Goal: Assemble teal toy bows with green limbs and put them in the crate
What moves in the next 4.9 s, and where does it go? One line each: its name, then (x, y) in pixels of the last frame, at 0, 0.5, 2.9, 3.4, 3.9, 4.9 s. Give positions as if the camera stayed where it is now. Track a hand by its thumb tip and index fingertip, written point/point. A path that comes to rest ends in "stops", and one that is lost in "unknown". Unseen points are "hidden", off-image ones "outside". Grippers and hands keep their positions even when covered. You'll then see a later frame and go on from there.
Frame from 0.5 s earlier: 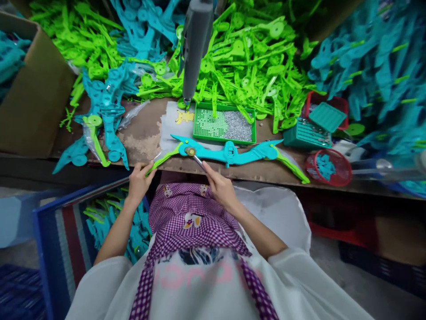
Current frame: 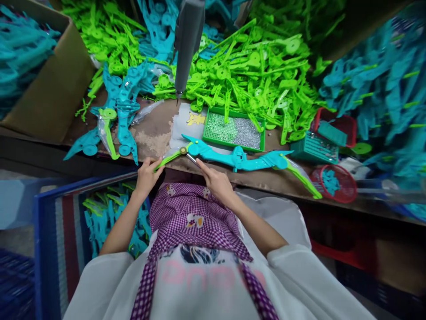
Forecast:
assembled teal bow with green limbs: (238, 160) (239, 160) (265, 153) (253, 144) (263, 138) (342, 143)
small hammer with black grip: (197, 163) (184, 145) (177, 123) stops
left hand: (162, 166)/(162, 159) (158, 171)/(161, 159) (151, 118)/(150, 115) unknown
right hand: (202, 174)/(195, 161) (192, 154)/(185, 142) (322, 158)/(311, 162) (334, 163)/(319, 169) (299, 154)/(294, 148) (335, 183)/(328, 169)

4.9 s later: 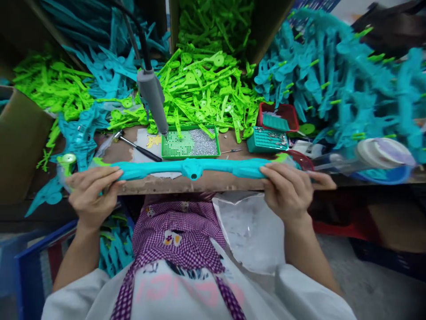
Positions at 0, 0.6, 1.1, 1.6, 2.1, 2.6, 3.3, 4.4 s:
assembled teal bow with green limbs: (192, 168) (171, 215) (110, 306) outside (78, 306) (74, 295) stops
teal bow half shell: (83, 144) (83, 144) (83, 144) (83, 144) (83, 144) (83, 144) (83, 144) (123, 170)
green limb with clear blade: (66, 169) (66, 169) (66, 169) (66, 169) (66, 169) (66, 169) (66, 169) (85, 181)
left hand: (122, 179)/(120, 174) (113, 249)/(115, 231) (138, 279)/(127, 262) outside (84, 304)/(70, 315) (77, 236)/(75, 228) (92, 173)/(81, 167) (86, 193)/(71, 187)

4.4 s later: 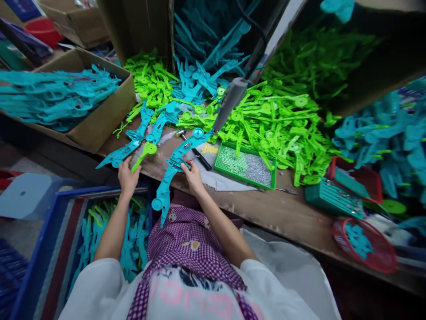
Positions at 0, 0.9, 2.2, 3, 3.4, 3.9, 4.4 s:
teal bow half shell: (176, 161) (193, 180) (230, 188) (246, 191) stops
green limb with clear blade: (142, 156) (164, 178) (187, 167) (193, 171) (185, 171) (186, 177) (195, 155)
thin red wire with LEDs: hidden hidden hidden hidden hidden (286, 208) (301, 208)
left hand: (140, 167)/(131, 156) (156, 186)/(150, 175) (181, 167)/(185, 152) (185, 174)/(186, 168) (187, 176)/(190, 171) (182, 180)/(187, 177) (189, 158)/(196, 154)
right hand: (181, 163)/(182, 161) (196, 188)/(200, 187) (233, 194)/(235, 196) (216, 173)/(216, 178) (202, 177)/(202, 168) (316, 203)/(303, 201) (288, 204)/(300, 200)

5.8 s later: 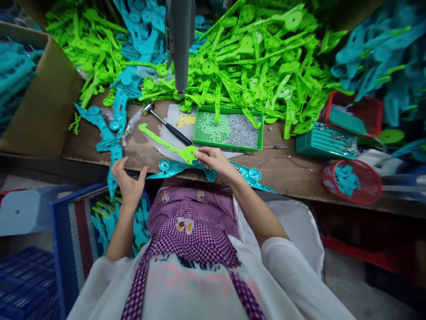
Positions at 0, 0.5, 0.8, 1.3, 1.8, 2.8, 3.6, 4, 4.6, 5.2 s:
teal bow half shell: (212, 172) (206, 166) (205, 161) (205, 163) (206, 161) (204, 158) (202, 157) (202, 155) (209, 158) (215, 158)
green limb with clear blade: (173, 148) (155, 155) (153, 153) (149, 155) (152, 151) (156, 148) (150, 147) (151, 146) (151, 146) (155, 140)
left hand: (147, 168)/(128, 157) (158, 170)/(153, 168) (158, 169)/(153, 167) (153, 167)/(150, 163) (156, 166)/(154, 164) (155, 168)/(153, 165) (155, 168)/(154, 165) (156, 168)/(155, 165) (150, 156)/(148, 151) (176, 160)/(180, 158)
right hand: (192, 152)/(193, 159) (171, 157)/(179, 164) (170, 157)/(174, 159) (168, 159)/(173, 164) (167, 167)/(165, 156) (170, 165)/(168, 155) (170, 164)/(165, 154) (169, 163)/(162, 155) (180, 164)/(182, 160) (184, 163)/(185, 163)

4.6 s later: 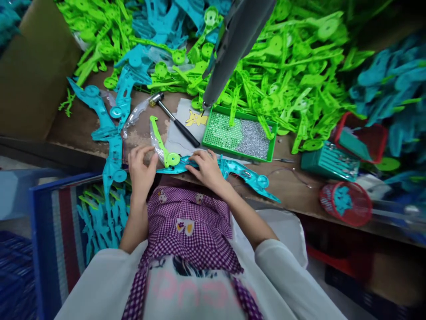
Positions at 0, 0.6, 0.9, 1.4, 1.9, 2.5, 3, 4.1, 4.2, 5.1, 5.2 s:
green limb with clear blade: (162, 146) (161, 138) (161, 138) (161, 138) (159, 138) (158, 139) (158, 139) (154, 140) stops
left hand: (157, 154)/(155, 148) (183, 161)/(187, 159) (188, 161)/(186, 163) (187, 161)/(187, 161) (185, 160)/(184, 163) (184, 160)/(184, 163) (184, 160)/(184, 164) (201, 164)/(202, 159) (208, 167)/(210, 161) (199, 160)/(206, 162) (206, 169)/(212, 165)
right hand: (187, 166)/(188, 162) (191, 165)/(191, 164) (195, 160)/(194, 160) (193, 160)/(192, 161) (192, 160)/(191, 161) (194, 156)/(195, 160) (206, 155)/(205, 159) (275, 183)/(266, 185) (262, 179)/(257, 177) (247, 161)/(245, 165) (248, 163)/(246, 168)

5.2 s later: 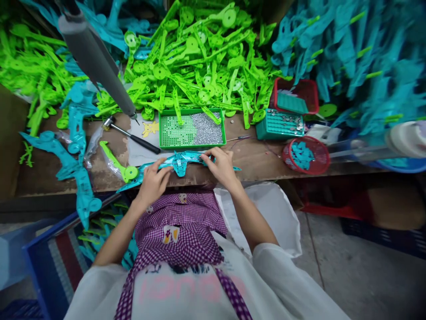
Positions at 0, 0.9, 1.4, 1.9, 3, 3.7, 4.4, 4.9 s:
thin red wire with LEDs: (260, 148) (260, 148) (260, 148) (260, 148) (260, 148) (260, 148) (253, 156) (178, 151)
left hand: (168, 172)/(173, 167) (200, 168)/(208, 152) stops
right hand: (202, 154)/(204, 159) (248, 147)/(254, 137) (239, 148)/(244, 138) (237, 148)/(245, 137) (239, 150)/(235, 142) (239, 150)/(235, 148) (260, 144)/(255, 141) (181, 132)/(175, 114)

